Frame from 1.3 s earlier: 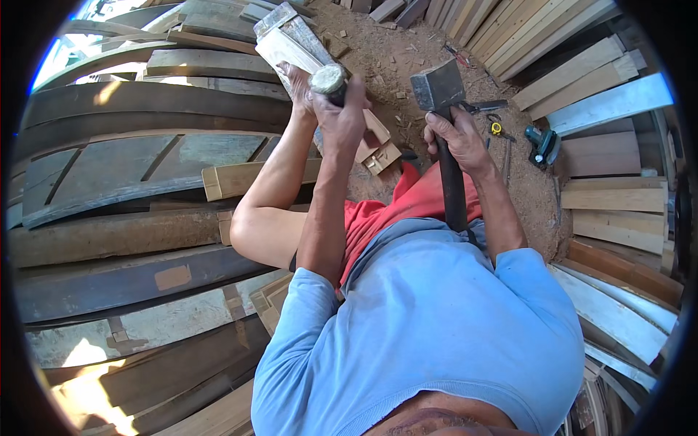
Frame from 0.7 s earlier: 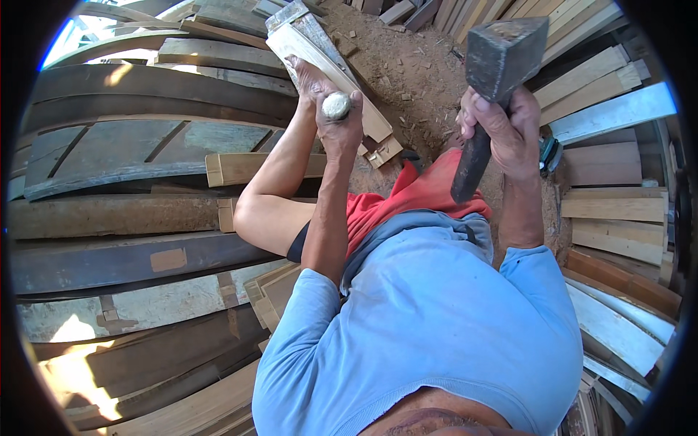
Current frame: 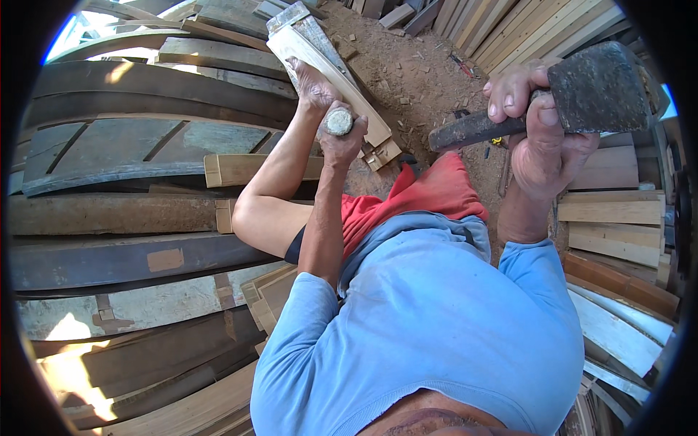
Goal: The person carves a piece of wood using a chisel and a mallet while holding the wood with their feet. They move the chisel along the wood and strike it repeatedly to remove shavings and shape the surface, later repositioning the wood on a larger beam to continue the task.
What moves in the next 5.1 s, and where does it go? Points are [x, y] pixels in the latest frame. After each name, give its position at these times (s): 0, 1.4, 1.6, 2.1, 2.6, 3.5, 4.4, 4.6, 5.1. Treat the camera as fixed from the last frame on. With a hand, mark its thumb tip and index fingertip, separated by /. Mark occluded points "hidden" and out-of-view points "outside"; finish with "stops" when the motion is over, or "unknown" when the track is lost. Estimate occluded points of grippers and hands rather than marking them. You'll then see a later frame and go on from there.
dark block-headed mallet: [583, 93] [530, 85] [554, 90] [487, 87] [490, 96] [502, 92] [535, 85] [467, 101] [460, 114]
chisel with mushroomed handle: [340, 123] [421, 95] [429, 97] [437, 105] [424, 104] [431, 117] [428, 104] [430, 119] [408, 116]
left hand: [364, 119]/[354, 118] [438, 101]/[428, 97] [444, 104]/[436, 101] [448, 115]/[444, 105] [439, 114]/[433, 108] [438, 130]/[436, 120] [443, 114]/[437, 106] [443, 124]/[441, 112] [423, 124]/[418, 117]
right hand: [542, 110]/[533, 68] [504, 102]/[504, 104] [529, 98]/[525, 97] [475, 102]/[478, 107] [472, 110]/[473, 112] [471, 111]/[474, 115] [502, 92]/[504, 101] [468, 111]/[473, 114] [455, 138]/[458, 134]

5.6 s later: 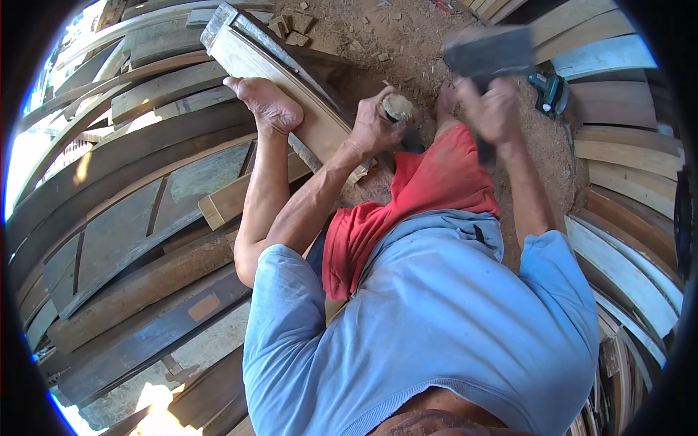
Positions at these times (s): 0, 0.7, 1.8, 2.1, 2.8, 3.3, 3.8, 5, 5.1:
dark block-headed mallet: [487, 59] [453, 72] [435, 108] [435, 110] [401, 143] [399, 139] [410, 135] [373, 122] [373, 120]
chisel with mushroomed handle: [394, 110] [388, 118] [442, 146] [454, 162] [432, 187] [429, 183] [438, 183] [359, 186] [291, 177]
pale wooden board with tenon: [301, 98] [301, 98] [301, 98] [288, 97] [281, 120] [277, 122] [287, 116] [259, 149] [259, 149]
left hand: [416, 114]/[406, 103] [408, 123]/[399, 109] [467, 178]/[479, 161] [352, 130]/[304, 134] [331, 151]/[318, 132] [330, 152]/[315, 129] [334, 140]/[304, 127] [391, 188]/[373, 172] [328, 166]/[300, 160]
right hand: [461, 83]/[465, 86] [438, 100]/[444, 99] [451, 131]/[427, 135] [441, 139]/[430, 139] [411, 171]/[411, 169] [406, 167]/[409, 165] [418, 165]/[417, 160] [383, 148]/[377, 145] [374, 158]/[372, 147]

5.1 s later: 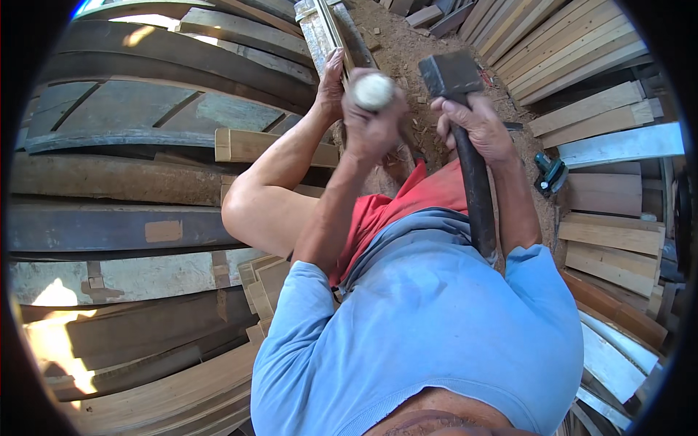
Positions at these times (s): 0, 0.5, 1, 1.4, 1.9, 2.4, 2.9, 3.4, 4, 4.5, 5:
dark block-headed mallet: [452, 80] [593, 79] [589, 69] [409, 87] [380, 124] [500, 57] [397, 98] [478, 48] [438, 56] [452, 39] [419, 43]
chisel with mushroomed handle: [372, 93] [371, 95] [370, 92] [365, 101] [367, 149] [373, 96] [372, 117] [367, 97] [347, 129] [368, 109] [341, 139]
left hand: [407, 96]/[389, 81] [398, 94]/[384, 89] [399, 93]/[384, 87] [403, 104]/[393, 95] [395, 133]/[396, 111] [401, 94]/[388, 88] [400, 118]/[399, 102] [396, 97]/[384, 93] [379, 125]/[370, 117] [394, 108]/[384, 102] [369, 136]/[363, 130]
right hand: [446, 102]/[436, 106] [551, 97]/[537, 44] [550, 88]/[535, 46] [430, 110]/[424, 96] [408, 138]/[411, 122] [470, 96]/[467, 78] [419, 123]/[422, 111] [447, 88]/[444, 68] [406, 110]/[410, 94] [425, 82]/[429, 77] [387, 101]/[393, 85]

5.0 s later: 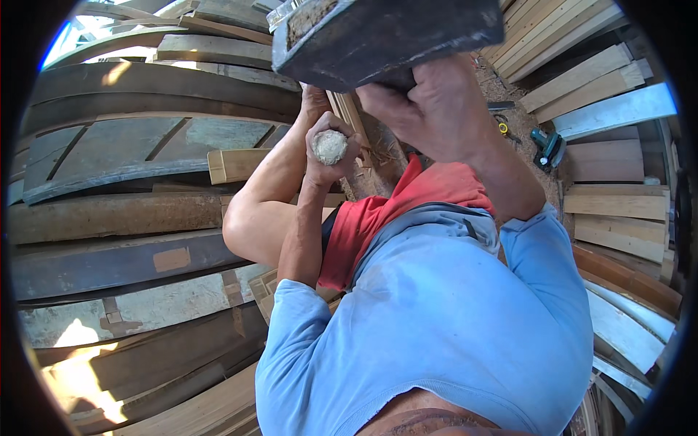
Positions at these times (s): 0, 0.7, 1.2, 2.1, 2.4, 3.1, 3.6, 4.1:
dark block-headed mallet: [388, 44] [343, 113] [332, 126] [409, 86] [425, 84] [452, 85] [455, 86] [474, 86]
chisel with mushroomed handle: [329, 147] [331, 150] [331, 166] [317, 117] [424, 133] [452, 147] [453, 146] [465, 147]
pale wooden board with tenon: [346, 107] [346, 107] [346, 107] [346, 107] [346, 107] [340, 87] stops
left hand: [358, 140]/[351, 135] [359, 138]/[353, 132] [357, 157]/[352, 141] [352, 91]/[338, 92] [455, 154]/[465, 146] [357, 143]/[342, 129] [379, 158]/[375, 134] [387, 166]/[379, 146]
right hand: [363, 110]/[369, 91] [371, 131]/[374, 112] [364, 145]/[371, 126] [400, 125]/[397, 122] [432, 117]/[420, 110] [440, 116]/[442, 122] [442, 115]/[444, 122] [460, 115]/[458, 117]

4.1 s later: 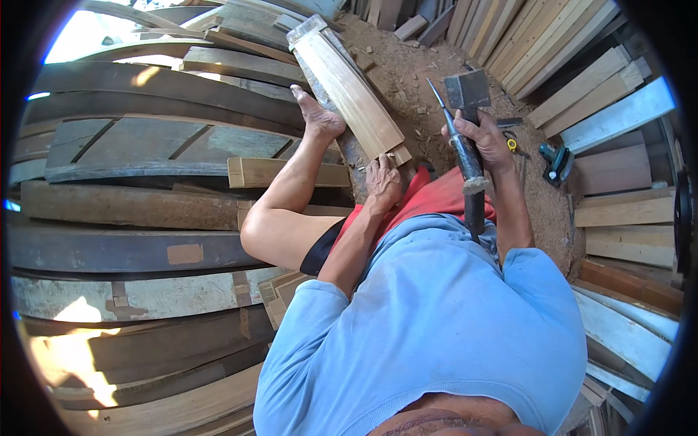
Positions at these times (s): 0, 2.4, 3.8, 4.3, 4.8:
dark block-headed mallet: [468, 93] [508, 51] [390, 81] [509, 83] [479, 94]
chisel with mushroomed handle: [464, 150] [346, 108] [355, 109] [410, 89] [430, 105]
pale wooden board with tenon: [351, 98] [356, 83] stops
left hand: [395, 178]/[388, 159] [366, 101]/[362, 105] [384, 104]/[381, 98] [428, 92]/[420, 88] [442, 113]/[438, 108]
right hand: [456, 119]/[456, 123] [471, 103]/[471, 89] [410, 127]/[406, 109] [482, 102]/[482, 103] [472, 106]/[476, 111]

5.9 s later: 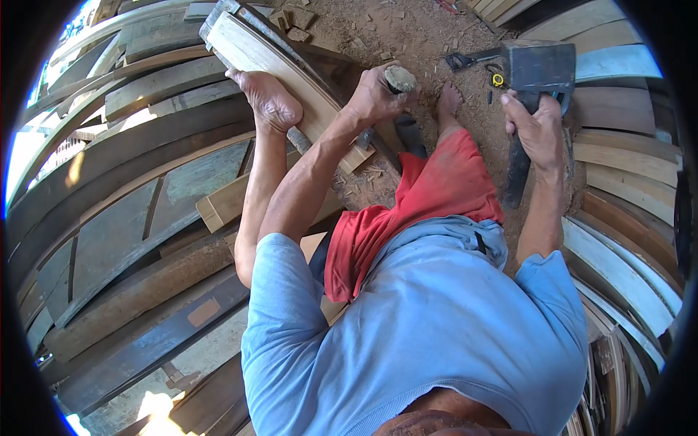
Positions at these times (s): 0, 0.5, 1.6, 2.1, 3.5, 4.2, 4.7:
dark block-headed mallet: [538, 71] [461, 80] [525, 55] [514, 34] [458, 53] [461, 48] [457, 55]
chisel with mushroomed handle: [396, 84] [414, 99] [385, 96] [386, 96] [382, 108] [366, 111] [373, 114]
left hand: [419, 91]/[406, 88] [430, 110]/[424, 97] [408, 101]/[397, 97] [406, 104]/[398, 98] [390, 116]/[394, 110] [387, 114]/[377, 110] [388, 123]/[382, 109]
right hand: [502, 95]/[505, 97] [459, 104]/[465, 110] [481, 82]/[484, 91] [475, 61]/[475, 68] [439, 93]/[444, 96] [440, 93]/[444, 85] [425, 101]/[429, 96]

